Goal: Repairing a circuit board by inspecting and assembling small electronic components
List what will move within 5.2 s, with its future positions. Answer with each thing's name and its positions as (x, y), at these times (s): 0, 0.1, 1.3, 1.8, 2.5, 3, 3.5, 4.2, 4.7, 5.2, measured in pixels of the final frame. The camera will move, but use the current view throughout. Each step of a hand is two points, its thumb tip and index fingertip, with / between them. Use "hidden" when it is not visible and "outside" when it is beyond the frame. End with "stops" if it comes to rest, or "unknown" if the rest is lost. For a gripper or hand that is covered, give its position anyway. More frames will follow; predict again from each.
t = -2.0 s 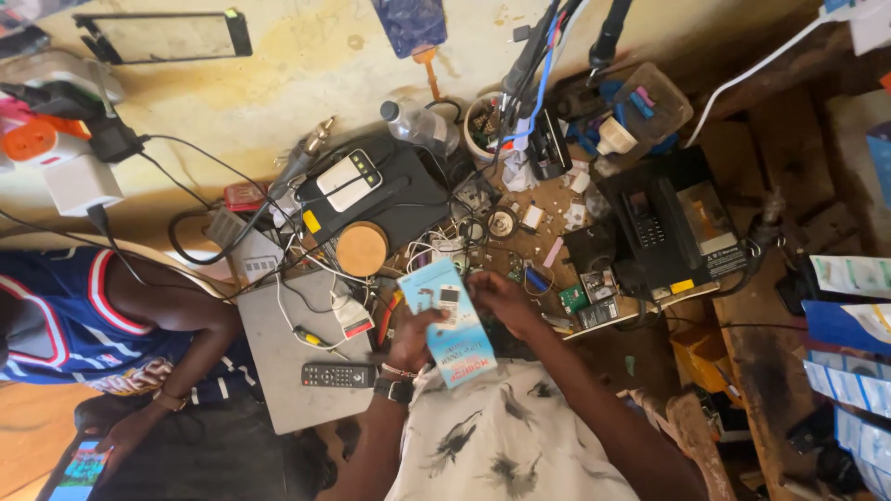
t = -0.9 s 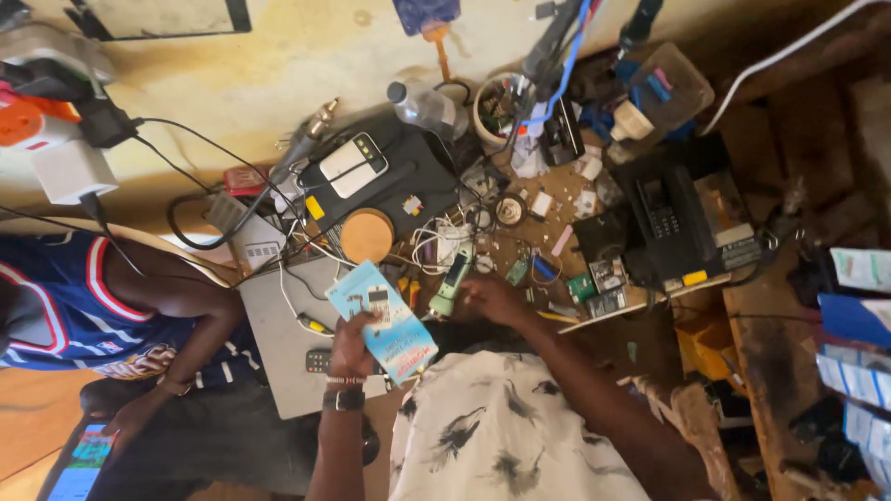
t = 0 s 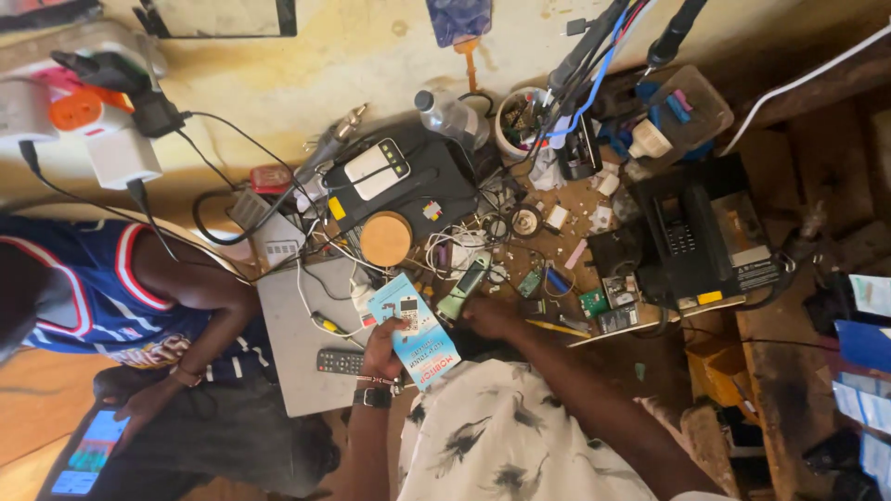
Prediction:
light blue phone screen box: (414, 331) (411, 329) (419, 314) (406, 311) (405, 312) (406, 313) (400, 320) stops
pale green device with white round tip: (464, 288) (462, 284) (494, 311) (501, 248) (453, 192) stops
left hand: (412, 316)/(417, 315) (411, 315)/(416, 315) (416, 310)/(416, 299) (408, 299)/(405, 291) (405, 297)/(398, 298) (409, 301)/(406, 295) (400, 308)/(397, 300) (390, 315)/(383, 311) (393, 310)/(386, 308) (393, 308)/(386, 308)
right hand: (463, 317)/(461, 318) (464, 316)/(461, 315) (494, 320)/(487, 317) (481, 279)/(483, 253) (445, 201)/(457, 185) (455, 209)/(462, 178) (476, 267)/(476, 264) (469, 257)/(490, 250) (460, 256)/(488, 247) (458, 248)/(487, 249)

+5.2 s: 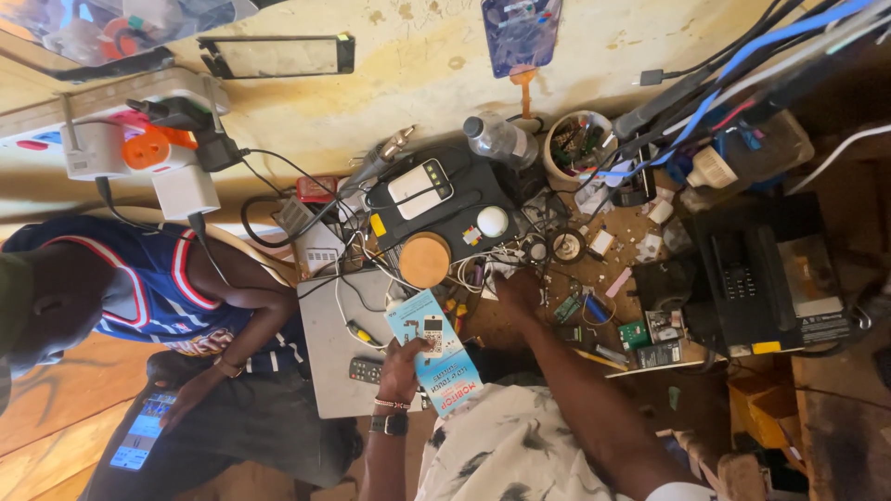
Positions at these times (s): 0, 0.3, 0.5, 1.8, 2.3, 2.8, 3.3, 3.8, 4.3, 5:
light blue phone screen box: (433, 352) (433, 349) (435, 348) (465, 352) (481, 356) (412, 359) (368, 338) (382, 352) (420, 364) (454, 369)
white rectangular labelled pack: (497, 278) (497, 279) (496, 278) (569, 301) (515, 311) (432, 320) (410, 314) (386, 308) (380, 316) (380, 316)
left hand: (428, 336)/(421, 333) (427, 331)/(420, 331) (430, 327)/(423, 329) (466, 342)/(467, 325) (477, 347)/(479, 331) (407, 344)/(406, 346) (369, 329)/(364, 329) (385, 341)/(377, 344) (423, 352)/(418, 348) (458, 358)/(459, 353)
right hand: (495, 272)/(524, 274) (493, 270)/(517, 269) (492, 269)/(514, 272) (580, 305)/(590, 319) (529, 324)/(529, 321) (517, 328)/(516, 326) (561, 319)/(563, 318) (528, 309)/(531, 292) (528, 320)/(530, 288) (561, 325)/(567, 290)

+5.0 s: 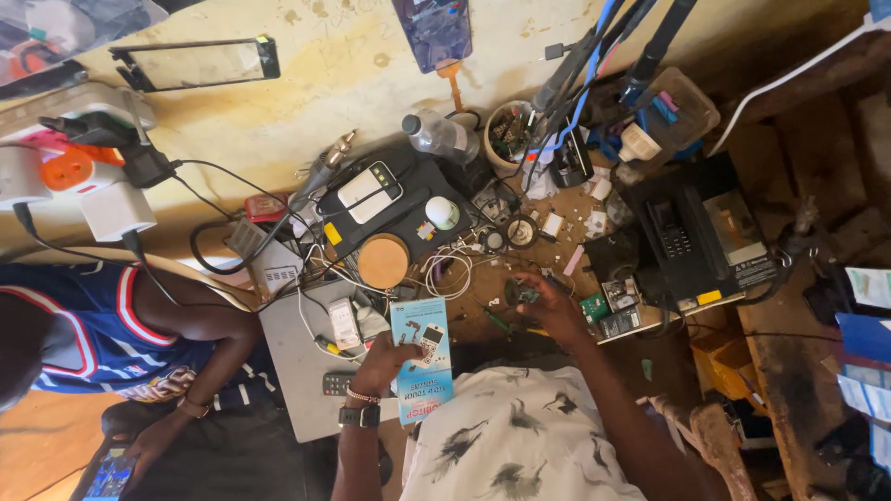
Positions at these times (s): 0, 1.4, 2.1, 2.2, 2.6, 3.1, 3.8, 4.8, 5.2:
light blue phone screen box: (422, 359) (434, 346) (452, 344) (455, 346) (454, 353) (471, 343) (511, 337) (497, 357) (493, 379)
round metal motor part: (521, 231) (522, 231) (572, 266) (571, 268) (546, 273) (527, 285) hidden (527, 342) (520, 357)
left hand: (424, 348)/(424, 343) (436, 341)/(440, 316) (459, 338)/(460, 323) (463, 339)/(464, 324) (460, 345)/(462, 326) (477, 336)/(482, 311) (523, 330)/(516, 309) (490, 337)/(496, 340) (480, 367)/(498, 364)
right hand: (520, 305)/(521, 271) (526, 255)/(525, 245) (594, 273)/(596, 274) (591, 275)/(593, 278) (572, 272)/(561, 279) (540, 280)/(542, 286) (531, 285)/(534, 291) (524, 309)/(510, 302) (518, 330)/(510, 332)

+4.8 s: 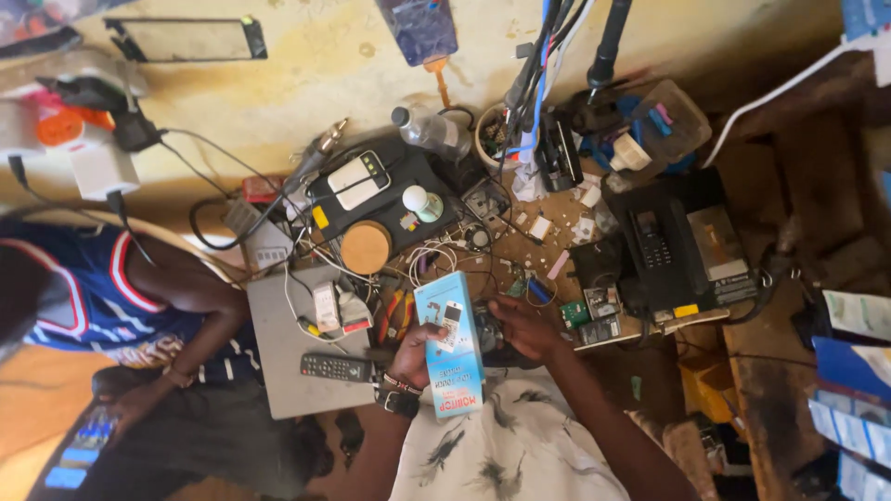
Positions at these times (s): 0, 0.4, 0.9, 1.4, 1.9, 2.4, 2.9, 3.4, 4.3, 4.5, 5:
light blue phone screen box: (450, 344) (447, 366) (423, 393) (320, 427) (360, 404) (418, 399) (412, 422) (407, 412) (421, 399) (427, 393) (424, 391)
round metal motor part: (486, 334) (480, 349) (456, 366) (349, 384) (392, 369) (439, 361) (424, 380) (426, 369) (440, 358) (450, 355) (449, 354)
black dusting brush: hidden hidden hidden (417, 350) (488, 309) (534, 198) (525, 245) (521, 199) (512, 255) (506, 278) (546, 231)
left hand: (445, 325)/(450, 328) (436, 354)/(454, 352) (412, 382)/(428, 373) (306, 420)/(313, 394) (352, 397)/(358, 370) (408, 396)/(409, 377) (403, 416)/(404, 394) (399, 406)/(402, 381) (411, 394)/(414, 373) (417, 388)/(421, 366) (415, 384)/(418, 359)
right hand: (490, 304)/(479, 297) (485, 325)/(478, 327) (490, 324)/(482, 330) (448, 358)/(437, 331) (518, 347)/(518, 320) (560, 229)/(552, 210) (557, 272)/(554, 261) (539, 231)/(536, 225) (535, 289)/(530, 286) (545, 309)/(536, 301) (558, 281)/(559, 286)

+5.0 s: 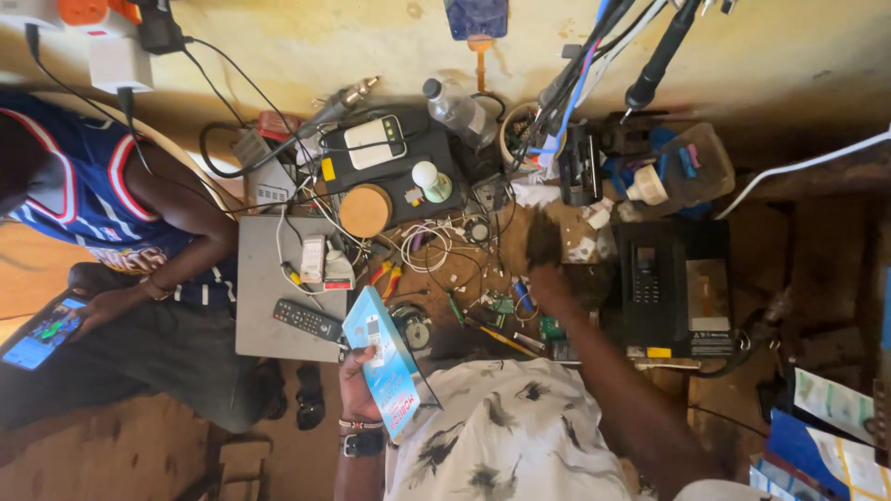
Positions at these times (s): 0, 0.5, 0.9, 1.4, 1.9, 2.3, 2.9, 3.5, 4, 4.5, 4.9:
light blue phone screen box: (381, 360) (384, 351) (382, 345) (387, 332) (390, 329) (396, 334) (398, 337) (396, 335) (390, 341) (397, 344) (389, 348)
round metal motor part: (415, 331) (419, 324) (417, 319) (422, 308) (427, 306) (433, 311) (434, 314) (434, 312) (427, 316) (435, 322) (425, 322)
black dusting brush: (543, 239) (555, 239) (528, 277) (580, 230) (555, 251) (532, 247) (535, 227) (548, 223) (497, 274) (530, 228) (500, 279)
left hand: (374, 351)/(383, 329) (378, 342)/(388, 321) (376, 336)/(385, 315) (378, 325)/(388, 306) (385, 320)/(395, 301) (390, 325)/(400, 306) (390, 329)/(400, 311) (391, 327)/(400, 308) (384, 332)/(394, 312) (391, 334)/(400, 313) (383, 337)/(394, 318)
right hand: (541, 291)/(541, 296) (549, 270)/(561, 253) (514, 312)/(516, 313) (572, 254)/(575, 244) (562, 285)/(567, 257) (530, 287)/(532, 275) (532, 270)/(521, 261) (560, 251)/(563, 239) (524, 311)/(514, 296) (543, 271)/(543, 252) (522, 321)/(517, 300)

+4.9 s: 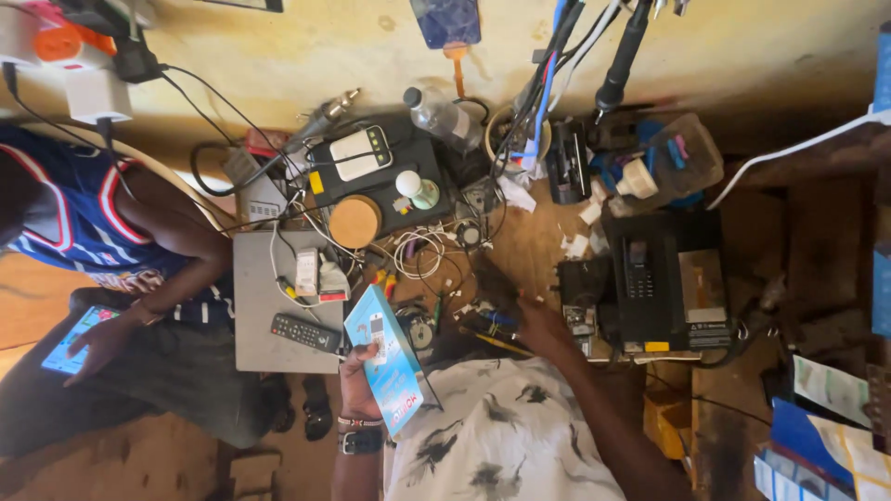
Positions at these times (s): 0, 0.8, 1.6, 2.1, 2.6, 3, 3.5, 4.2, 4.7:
light blue phone screen box: (384, 359) (383, 367) (441, 335) (482, 318) (515, 258) (523, 240) (498, 283) (442, 325) (434, 345)
round metal motor part: (419, 331) (418, 340) (481, 319) (517, 307) (524, 279) (529, 258) (534, 234) stops
black dusting brush: (494, 283) (534, 275) (565, 276) (535, 276) (609, 293) (627, 311) (621, 300) (501, 312) (473, 280)
left hand: (378, 349)/(389, 329) (376, 359)/(385, 340) (434, 324)/(456, 318) (475, 309)/(499, 301) (508, 252)/(525, 256) (521, 232)/(522, 229) (497, 275)/(501, 278) (437, 314)/(452, 306) (428, 336)/(445, 333)
right hand: (519, 324)/(513, 302) (547, 315)/(551, 290) (576, 323)/(586, 296) (533, 310)/(537, 321) (621, 344)/(633, 320) (650, 370)/(664, 349) (638, 350)/(650, 331) (524, 315)/(516, 298) (550, 276)/(554, 272)

